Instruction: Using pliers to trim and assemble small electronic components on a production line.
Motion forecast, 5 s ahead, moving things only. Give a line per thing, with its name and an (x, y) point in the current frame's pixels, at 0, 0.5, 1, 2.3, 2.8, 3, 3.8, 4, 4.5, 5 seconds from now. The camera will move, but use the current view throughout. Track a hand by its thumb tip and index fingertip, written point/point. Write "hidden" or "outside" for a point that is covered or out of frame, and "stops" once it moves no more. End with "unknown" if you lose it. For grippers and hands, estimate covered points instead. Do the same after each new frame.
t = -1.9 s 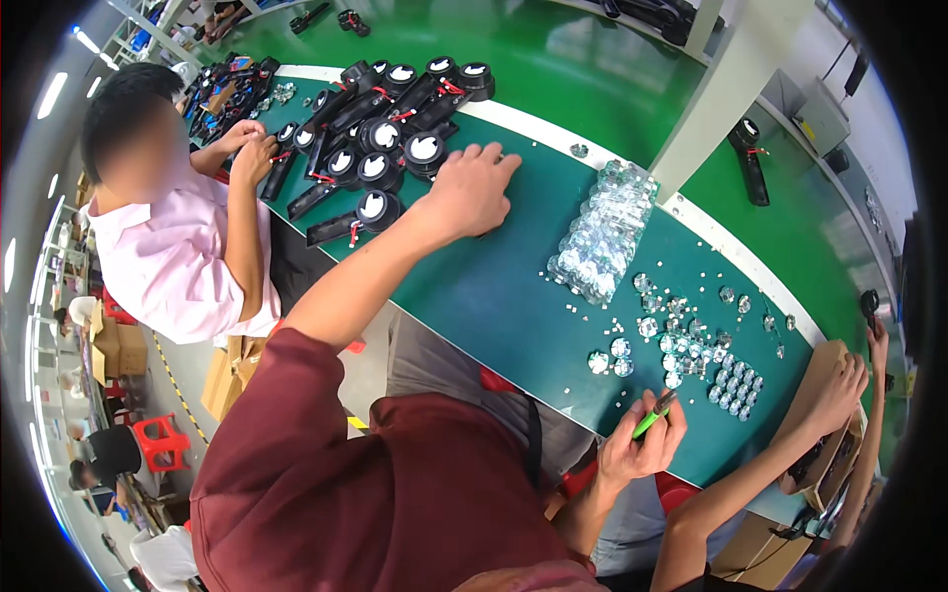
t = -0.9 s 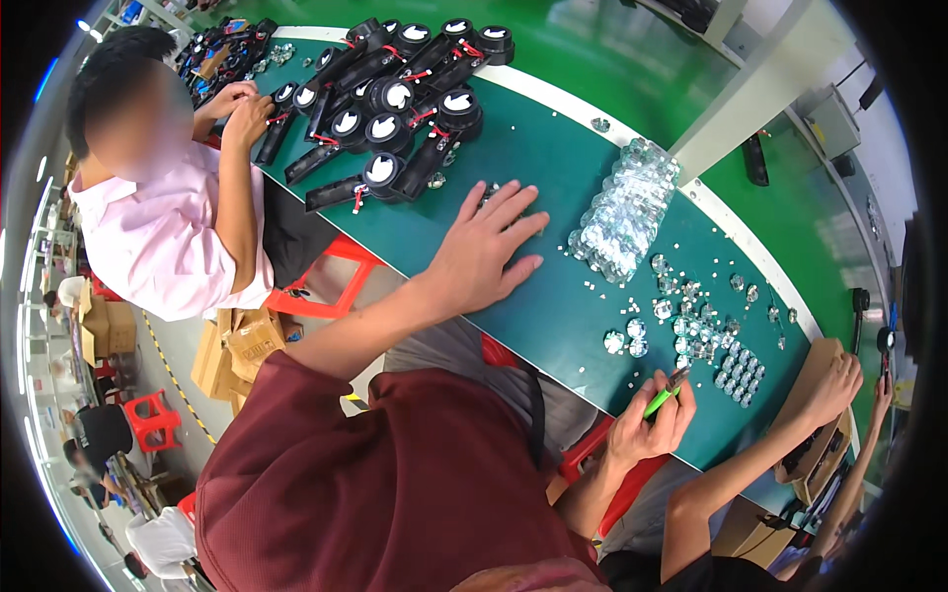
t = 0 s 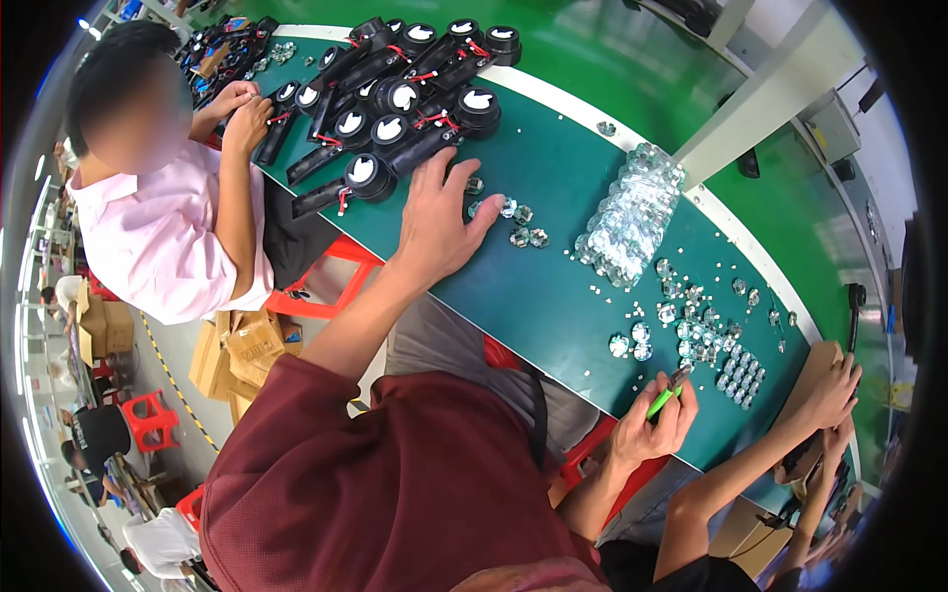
green-handled cutting pliers: (668, 394) (664, 389) (658, 391) (656, 384) (642, 389) (632, 366) (631, 372) (624, 367) (619, 366) (606, 366)
small round circuit board: (606, 129) (606, 129) (606, 129) hidden (583, 352) (576, 359) (573, 363) (567, 363) (562, 362) (558, 361)
black handheld device with round head: (444, 133) (449, 104) (459, 104) stops
small round circuit board: (538, 237) (538, 237) (546, 261) hidden hidden hidden hidden hidden hidden hidden
small round circuit board: (520, 237) (520, 237) (532, 269) hidden hidden hidden hidden hidden hidden hidden
small round circuit board: (523, 215) (523, 215) (536, 241) hidden hidden hidden hidden hidden hidden hidden
small round circuit board: (474, 185) (474, 185) (517, 240) hidden hidden hidden hidden hidden hidden hidden
left hand: (498, 203)/(473, 166) (504, 190)/(481, 143) (540, 287)/(558, 246) (596, 131)/(600, 120) (580, 357)/(601, 329) (564, 368)/(587, 335) (560, 371)/(580, 341) (555, 349)/(559, 353) (557, 376)/(568, 345) (546, 367)/(570, 345)
right hand: (656, 384)/(662, 375) (653, 380)/(661, 373) (645, 391)/(657, 385) (639, 380)/(654, 381) (605, 374)/(627, 358) (585, 366)/(599, 353) (578, 376)/(592, 363) (572, 378)/(585, 361) (569, 378)/(579, 363) (577, 367)/(591, 356)

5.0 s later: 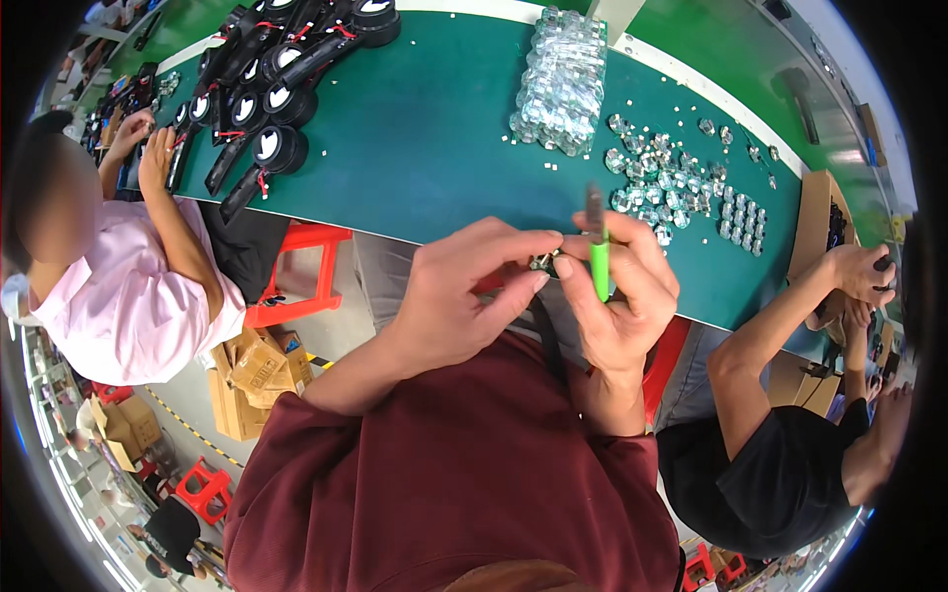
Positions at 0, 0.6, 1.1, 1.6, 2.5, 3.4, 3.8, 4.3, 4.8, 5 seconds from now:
green-handled cutting pliers: (598, 249) (629, 190) (593, 240) (566, 259) (554, 268) (549, 283) (543, 290) stops
small round circuit board: (544, 260) (501, 228) (524, 257) (468, 201) (482, 218) (487, 236) (481, 245) (471, 248) stops
left hand: (532, 272)/(550, 238) (509, 241)/(519, 212) (528, 280)/(540, 242) (467, 221)/(482, 170) (477, 239)/(494, 183) (478, 249)/(499, 198) (476, 251)/(499, 203) (467, 254)/(491, 212) stops
right hand: (566, 260)/(577, 242) (597, 219)/(600, 205) (533, 269)/(549, 248) (554, 281)/(554, 258) (570, 306)/(561, 265) (563, 312)/(553, 285) (553, 318)/(544, 292) (550, 325)/(537, 294) stops

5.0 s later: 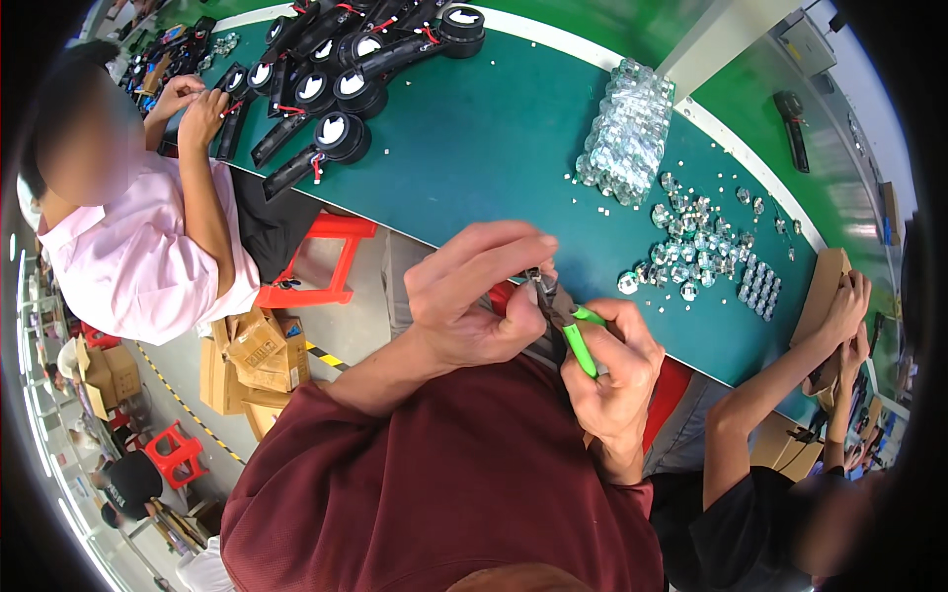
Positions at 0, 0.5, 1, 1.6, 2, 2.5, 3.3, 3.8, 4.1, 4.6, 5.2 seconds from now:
green-handled cutting pliers: (569, 321) (568, 321) (572, 320) (571, 320) (577, 322) (572, 317) (579, 317) (718, 331) (698, 299) (705, 263) (729, 262)
small round circuit board: (533, 275) (529, 279) (535, 278) (535, 278) (543, 275) (538, 272) (541, 271) (482, 227) (511, 234) (521, 231) (351, 100)
left hand: (517, 278)/(545, 240) (516, 278)/(544, 243) (522, 278)/(556, 247) (516, 278)/(548, 240) (524, 275)/(556, 241) (519, 276)/(554, 236) (527, 274)/(555, 231) (470, 247)/(500, 198) (502, 254)/(516, 204) (515, 252)/(523, 202) (347, 112)/(338, 88)
right hand: (577, 353)/(570, 325) (578, 353)/(570, 326) (578, 355)/(573, 325) (576, 355)/(572, 324) (582, 355)/(579, 323) (579, 352)/(576, 316) (585, 353)/(582, 318) (678, 351)/(686, 306) (671, 332)/(671, 291) (687, 304)/(690, 262) (711, 300)/(720, 260)

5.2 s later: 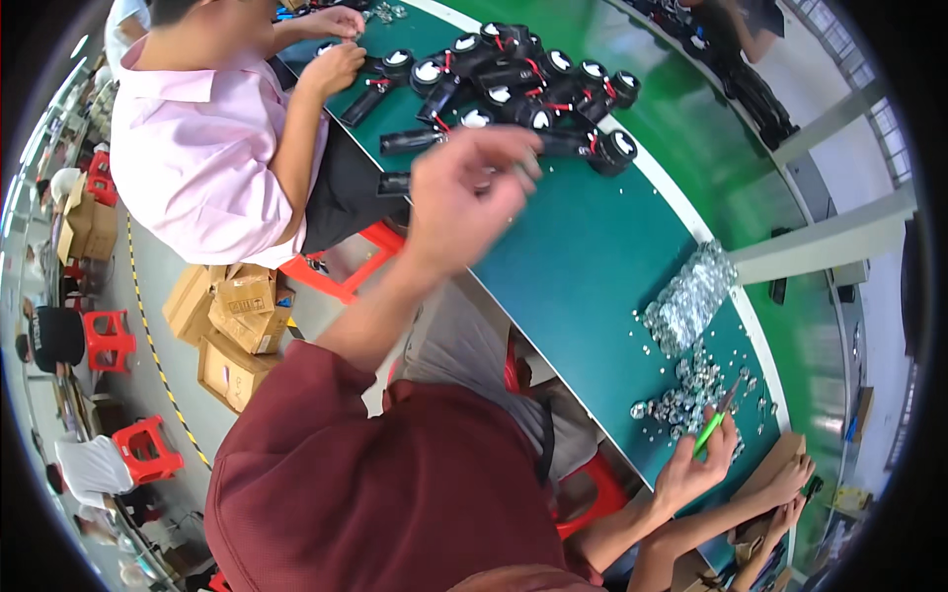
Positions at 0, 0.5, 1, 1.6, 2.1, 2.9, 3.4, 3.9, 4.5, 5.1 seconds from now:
green-handled cutting pliers: (717, 417) (701, 429) (700, 431) (681, 465) (678, 458) (620, 440) (608, 435) (609, 426) (655, 421) (638, 437)
small round circuit board: hidden hidden hidden hidden hidden (634, 397) (612, 388) (604, 382) (617, 413) (614, 399)
left hand: (516, 174)/(525, 151) (420, 30)/(416, 28) (592, 63)/(587, 51) (651, 389)/(666, 375) (679, 371)/(685, 360) (617, 402)/(647, 376) (602, 392)/(616, 370) (598, 400)/(619, 366) (607, 430)/(631, 401) (601, 411)/(627, 381)
right hand: (692, 441)/(710, 414) (679, 453)/(697, 425) (678, 448)/(694, 424) (664, 467)/(683, 450) (664, 464)/(683, 448) (607, 455)/(624, 437) (595, 453)/(611, 430) (596, 448)/(610, 423) (614, 425)/(623, 417) (616, 439)/(628, 427)

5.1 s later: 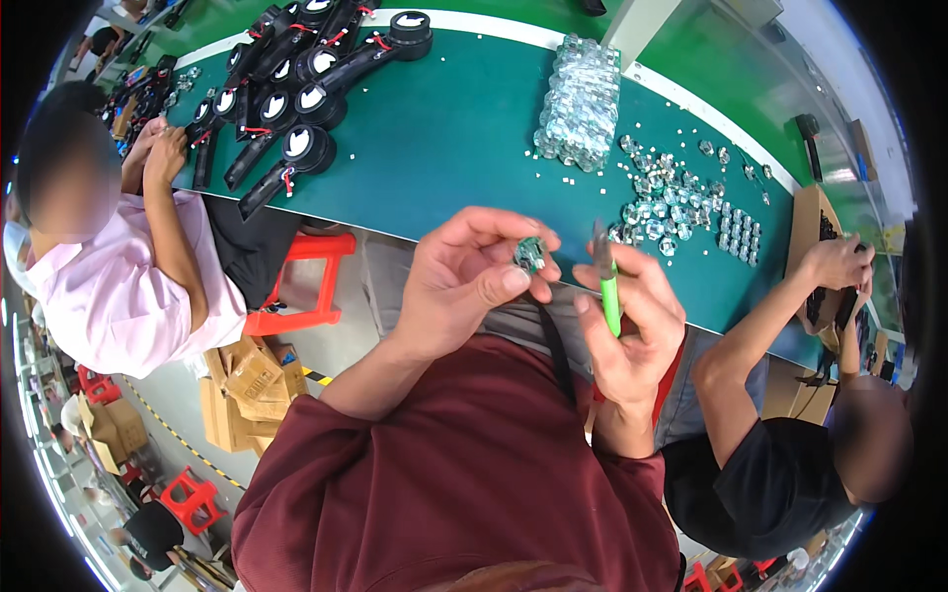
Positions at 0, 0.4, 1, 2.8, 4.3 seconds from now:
green-handled cutting pliers: (607, 280) (571, 293) (571, 282) (674, 253) (618, 264)
small round circuit board: (529, 255) (512, 245) (534, 271) hidden hidden
left hand: (519, 276)/(533, 226) (505, 273)/(507, 222) (541, 293)/(528, 250) (187, 67)/(184, 63) (578, 280)/(586, 253)
right hand: (584, 297)/(587, 276) (580, 326)/(575, 288) (551, 303)/(556, 280) (658, 262)/(674, 250) (590, 282)/(601, 258)

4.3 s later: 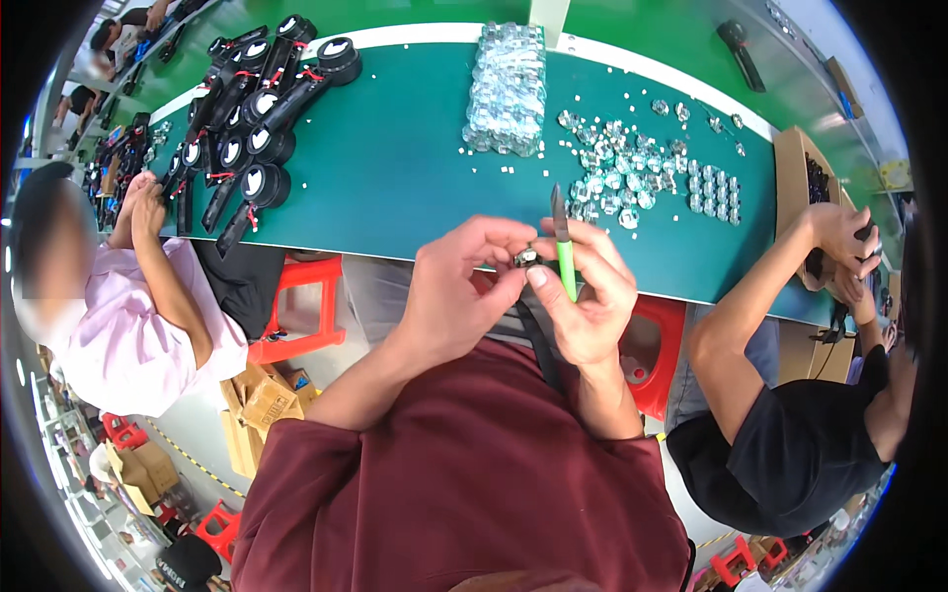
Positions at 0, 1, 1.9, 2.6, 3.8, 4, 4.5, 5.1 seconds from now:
green-handled cutting pliers: (564, 244) (558, 237) (538, 220) (529, 194) (543, 218) (540, 216) (536, 214) (532, 217)
small round circuit board: (524, 258) (500, 248) (500, 272) (354, 233) (249, 229) (251, 225) (260, 224) (218, 196)
left hand: (525, 268)/(526, 239) (487, 265)/(480, 247) (501, 284)/(503, 255) (328, 254)/(358, 206) (222, 251)/(250, 205) (225, 250)/(252, 205) (239, 243)/(261, 208) (213, 197)/(208, 178)
right hand: (537, 268)/(544, 241) (506, 255)/(525, 233) (510, 264)/(504, 250) (505, 228)/(509, 212) (514, 237)/(520, 228) (517, 237)/(520, 230) (513, 238)/(517, 228) (508, 240)/(514, 232)

